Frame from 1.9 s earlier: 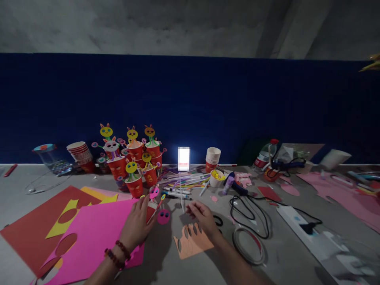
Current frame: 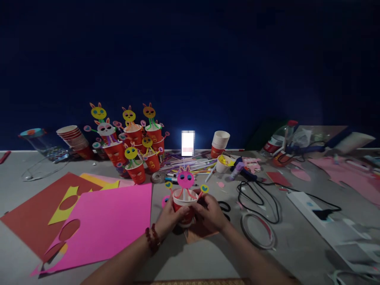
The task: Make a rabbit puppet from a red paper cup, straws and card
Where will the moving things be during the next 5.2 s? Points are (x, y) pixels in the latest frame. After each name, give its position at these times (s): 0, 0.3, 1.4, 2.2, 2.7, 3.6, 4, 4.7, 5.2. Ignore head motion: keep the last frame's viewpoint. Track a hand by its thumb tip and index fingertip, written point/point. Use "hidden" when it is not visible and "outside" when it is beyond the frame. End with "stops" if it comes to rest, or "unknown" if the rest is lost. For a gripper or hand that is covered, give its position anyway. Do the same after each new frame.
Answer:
red cup puppet with pink rabbit face: (185, 199) (182, 194) (187, 199) (187, 196) (188, 200) (187, 205) (187, 206) (185, 187) (183, 183)
left hand: (187, 206)/(186, 192) (180, 195)/(185, 191) (188, 206)/(184, 186) (187, 203)/(185, 187) (178, 195)/(179, 181) (188, 186)/(188, 187) (192, 188)/(192, 187) (186, 190)/(189, 186) unknown
right hand: (192, 203)/(190, 194) (193, 198)/(189, 192) (200, 191)/(200, 192) (193, 201)/(192, 189) (194, 204)/(192, 190) (192, 210)/(191, 192) (192, 212)/(191, 191) (198, 196)/(195, 192) (187, 208)/(186, 212)

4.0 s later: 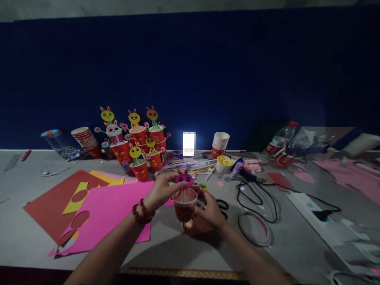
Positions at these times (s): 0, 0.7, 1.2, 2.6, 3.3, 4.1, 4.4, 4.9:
red cup puppet with pink rabbit face: (185, 199) (184, 183) (182, 179) (179, 179) (176, 178) (117, 148) (128, 148) (132, 149)
right hand: (189, 206)/(190, 188) (196, 191)/(193, 189) (185, 202)/(184, 207) (186, 201)/(184, 203) (187, 202)/(188, 191) (187, 197)/(186, 194) (188, 197)/(186, 195) (187, 199)/(186, 198)

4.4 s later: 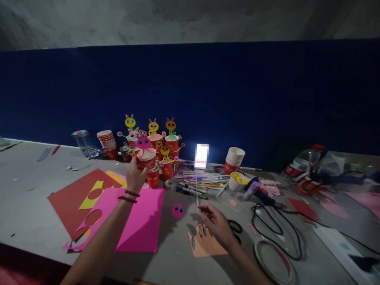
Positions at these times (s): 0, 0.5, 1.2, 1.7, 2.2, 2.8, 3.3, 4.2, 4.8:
red paper cup: (235, 155) (235, 155) (235, 155) (235, 155) (235, 155) (234, 155) (236, 155) (200, 217) (196, 212)
left hand: (150, 163)/(142, 157) (152, 163)/(142, 154) (151, 165)/(141, 156) (171, 200)/(171, 205) (213, 276)/(221, 241) (210, 252)/(216, 245) (210, 250)/(215, 255) (204, 230)/(202, 202) (187, 204)/(194, 196)
right hand: (199, 212)/(197, 209) (198, 214)/(196, 213) (197, 215)/(196, 214) (198, 213)/(197, 213) (209, 213)/(207, 212) (232, 156)/(233, 154) (238, 153)/(241, 156) (205, 205)/(199, 213) (198, 230)/(207, 210)

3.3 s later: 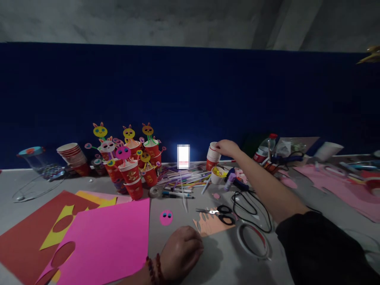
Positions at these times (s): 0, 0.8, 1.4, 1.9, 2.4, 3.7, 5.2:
red paper cup: (214, 151) (188, 221) (184, 217) (166, 210) (176, 231) (168, 201) (168, 203)
black-handled scissors: (217, 213) (217, 213) (217, 213) (217, 213) (216, 210) (208, 217) (191, 228)
left hand: (201, 250)/(206, 253) (193, 232)/(188, 205) (174, 210)/(180, 200) (161, 199)/(173, 195) (174, 224)/(189, 203) (160, 193)/(172, 191) (166, 196)/(174, 198)
right hand: (216, 150)/(219, 152) (192, 207)/(187, 215) (187, 234)/(194, 212) (229, 218)/(223, 214) (214, 214)/(217, 216) (199, 208)/(197, 208) (183, 220)/(178, 225)

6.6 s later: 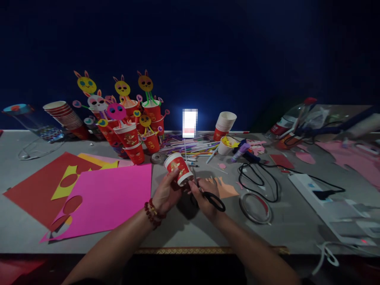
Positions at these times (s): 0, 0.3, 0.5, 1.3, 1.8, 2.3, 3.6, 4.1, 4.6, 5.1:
black-handled scissors: (201, 192) (199, 192) (204, 193) (203, 193) (200, 191) (196, 199) (202, 194) (195, 198) stops
right hand: (191, 181)/(189, 191) (190, 183)/(190, 191) (192, 181)/(190, 190) (191, 183)/(190, 193) (189, 184)/(190, 192) (185, 186)/(188, 191) (189, 183)/(188, 193) (185, 187)/(188, 195) stops

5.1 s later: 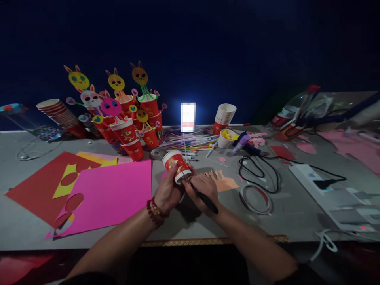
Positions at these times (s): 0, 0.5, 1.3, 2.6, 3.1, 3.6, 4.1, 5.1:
red paper cup: (178, 166) (176, 166) (178, 166) (175, 166) (181, 168) (183, 168) (183, 172) (185, 178)
black-handled scissors: (197, 192) (200, 189) (198, 189) (215, 180) (215, 173) (218, 174) (216, 177) (217, 190)
left hand: (177, 162)/(184, 161) (176, 161)/(185, 162) (178, 162)/(185, 163) (163, 158)/(180, 160) (174, 160)/(184, 160) (181, 163)/(184, 161) (183, 167)/(177, 159) (185, 171)/(186, 170)
right hand: (186, 180)/(188, 189) (189, 178)/(189, 190) (187, 179)/(189, 191) (205, 170)/(199, 173) (205, 165)/(200, 161) (207, 163)/(202, 161) (205, 168)/(200, 166) (202, 179)/(196, 182)

